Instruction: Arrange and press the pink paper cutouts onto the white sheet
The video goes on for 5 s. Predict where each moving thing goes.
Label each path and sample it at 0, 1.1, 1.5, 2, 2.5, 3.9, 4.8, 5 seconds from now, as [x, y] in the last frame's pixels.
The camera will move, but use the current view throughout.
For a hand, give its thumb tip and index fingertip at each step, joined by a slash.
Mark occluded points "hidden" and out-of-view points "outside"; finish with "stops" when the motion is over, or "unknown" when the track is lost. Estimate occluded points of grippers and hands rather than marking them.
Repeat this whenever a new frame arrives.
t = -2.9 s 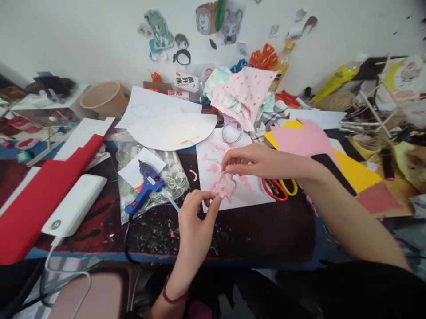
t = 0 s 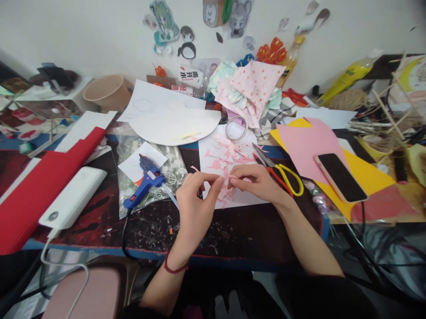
left hand: [220, 179]/[222, 184] [271, 282]/[278, 289] [278, 272]/[262, 283] [242, 191]/[240, 190] [244, 220]/[247, 231] [243, 226]/[242, 233] [232, 212]/[236, 234] [233, 214]/[239, 231]
right hand: [229, 183]/[230, 190] [237, 173]/[236, 184] [235, 175]/[233, 187] [232, 182]/[242, 199] [236, 177]/[239, 198] [232, 173]/[230, 187] [226, 179]/[228, 184] [227, 177]/[225, 178]

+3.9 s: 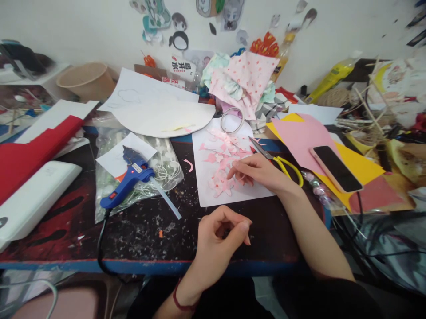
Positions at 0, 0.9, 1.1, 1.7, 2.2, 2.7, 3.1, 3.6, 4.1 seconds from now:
left hand: [247, 220]/[246, 228] [235, 203]/[239, 230] [235, 205]/[243, 226] [296, 289]/[288, 286] [283, 279]/[287, 284] [243, 209]/[250, 221] [241, 206]/[250, 216] [223, 194]/[232, 190] [223, 196]/[231, 186]
right hand: [231, 163]/[228, 179] [224, 171]/[225, 177] [225, 169]/[223, 171] [225, 172]/[225, 177] [223, 173]/[226, 180] [224, 174]/[227, 179] [223, 173]/[226, 177] [230, 183]/[228, 185] [231, 183]/[234, 185]

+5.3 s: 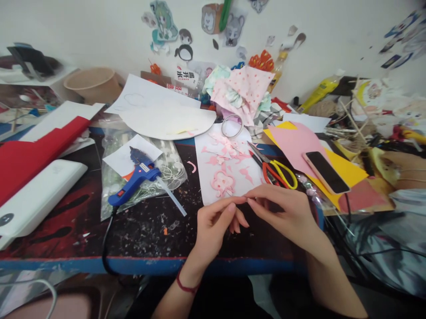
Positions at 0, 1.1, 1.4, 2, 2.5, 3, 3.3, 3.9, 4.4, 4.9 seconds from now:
left hand: [235, 204]/[247, 201] [241, 208]/[251, 200] [233, 206]/[245, 198] [231, 223]/[242, 210] [224, 209]/[229, 202] [214, 203]/[217, 193] [214, 203]/[218, 193] [211, 206]/[220, 198] [212, 206]/[219, 195] [217, 205]/[222, 189]
right hand: [250, 202]/[246, 203] [254, 199]/[254, 208] [259, 195]/[257, 201] [301, 253]/[307, 274] [243, 196]/[241, 187] [243, 201]/[238, 191] [242, 205]/[236, 195] [241, 205]/[232, 196] stops

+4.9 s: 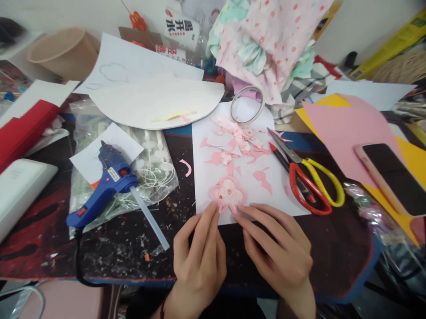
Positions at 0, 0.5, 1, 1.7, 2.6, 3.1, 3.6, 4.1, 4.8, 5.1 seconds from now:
left hand: [214, 230]/[222, 210] [206, 229]/[215, 214] [213, 232]/[221, 211] stops
right hand: [250, 226]/[237, 216] [249, 229]/[235, 216] [248, 223]/[237, 211] [250, 219]/[240, 206] [257, 223]/[239, 211] [256, 223]/[238, 211] [256, 223]/[236, 211] [259, 222]/[241, 208] [257, 220]/[240, 206] [257, 220]/[240, 204]

